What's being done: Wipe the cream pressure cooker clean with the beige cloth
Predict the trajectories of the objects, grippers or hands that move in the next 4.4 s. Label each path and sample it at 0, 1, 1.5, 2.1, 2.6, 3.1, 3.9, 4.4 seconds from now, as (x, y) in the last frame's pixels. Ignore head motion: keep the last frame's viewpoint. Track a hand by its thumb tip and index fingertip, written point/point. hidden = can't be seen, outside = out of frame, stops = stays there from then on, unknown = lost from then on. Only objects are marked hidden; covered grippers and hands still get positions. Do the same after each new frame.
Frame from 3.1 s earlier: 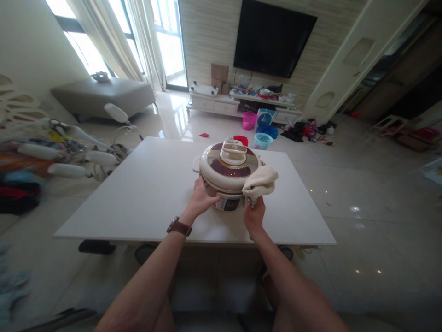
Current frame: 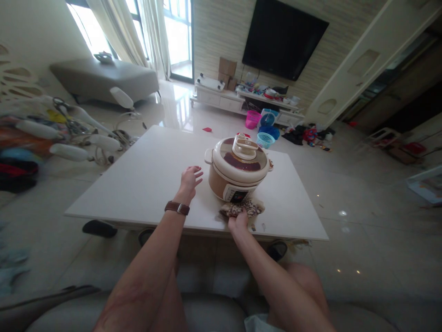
beige patterned cloth: hidden hidden (272, 180) (262, 161) (232, 173) (264, 174) (261, 194) (262, 193)
left hand: (199, 170)/(198, 169) (192, 168)/(191, 167) (197, 169)/(197, 169) (200, 170)/(200, 169) (191, 169)/(190, 166) (196, 170)/(196, 168) (207, 173)/(207, 171) (211, 175)/(211, 171)

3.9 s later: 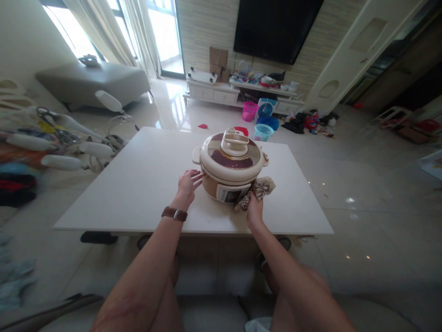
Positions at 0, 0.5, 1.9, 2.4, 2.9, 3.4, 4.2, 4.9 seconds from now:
beige patterned cloth: (257, 191) (258, 190) (261, 186) (263, 185) (264, 181) (260, 162) (240, 165) (255, 170)
right hand: (253, 191)/(253, 188) (254, 191)/(253, 187) (256, 186)/(255, 184) (256, 186)/(256, 183) (253, 187)/(255, 182) (249, 186)/(254, 169) (243, 185)/(241, 164) (254, 192)/(260, 174)

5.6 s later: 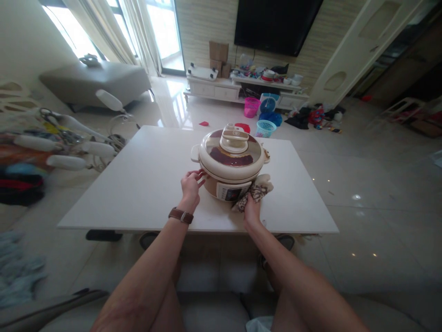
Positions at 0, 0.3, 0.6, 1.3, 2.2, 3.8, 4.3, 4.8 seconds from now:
beige patterned cloth: (256, 191) (258, 187) (251, 197) (248, 199) (238, 205) (266, 178) (265, 182) hidden
right hand: (250, 192)/(250, 188) (254, 188)/(253, 186) (245, 197)/(246, 195) (246, 198)/(247, 195) (239, 202)/(239, 198) (256, 182)/(258, 178) (253, 185)/(254, 182) unknown

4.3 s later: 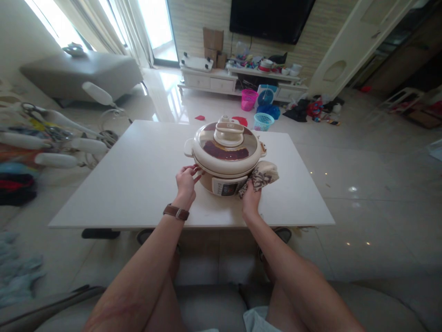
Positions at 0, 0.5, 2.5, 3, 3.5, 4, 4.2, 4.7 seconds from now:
beige patterned cloth: (262, 176) hidden (264, 161) (238, 156) (202, 172) (225, 196) (248, 192) (280, 164)
left hand: (195, 173)/(194, 169) (196, 173)/(194, 169) (196, 173)/(195, 169) (185, 172)/(184, 168) (158, 169)/(152, 166) (160, 169)/(154, 166) (163, 169)/(158, 167) (170, 169)/(166, 167)

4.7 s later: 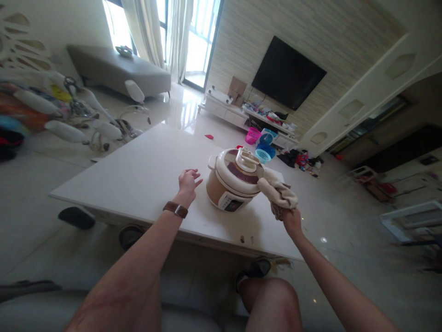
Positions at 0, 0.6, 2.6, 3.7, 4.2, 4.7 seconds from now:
beige patterned cloth: (278, 196) (286, 188) (239, 217) (229, 217) (222, 216) (222, 214)
left hand: (196, 175)/(195, 172) (198, 175)/(196, 172) (207, 181)/(207, 178) (209, 182)/(208, 180) (209, 184)/(209, 180) (201, 180)/(200, 177)
right hand: (281, 205)/(280, 201) (283, 189)/(283, 188) (240, 214)/(240, 212) (229, 214)/(229, 212) (223, 212)/(223, 208) (227, 210)/(226, 210)

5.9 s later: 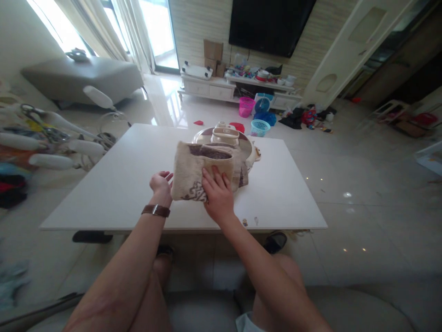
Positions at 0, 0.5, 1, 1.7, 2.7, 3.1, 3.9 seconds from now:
beige patterned cloth: (207, 171) (215, 177) (265, 163) hidden (262, 206) (265, 205) (271, 203)
left hand: (167, 175)/(164, 173) (165, 174)/(161, 173) (170, 175)/(168, 173) (179, 175)/(175, 173) (187, 176)/(184, 173) (187, 176)/(183, 173) (200, 183)/(193, 176)
right hand: (206, 194)/(198, 181) (225, 192)/(218, 184) (270, 178)/(271, 174) unknown

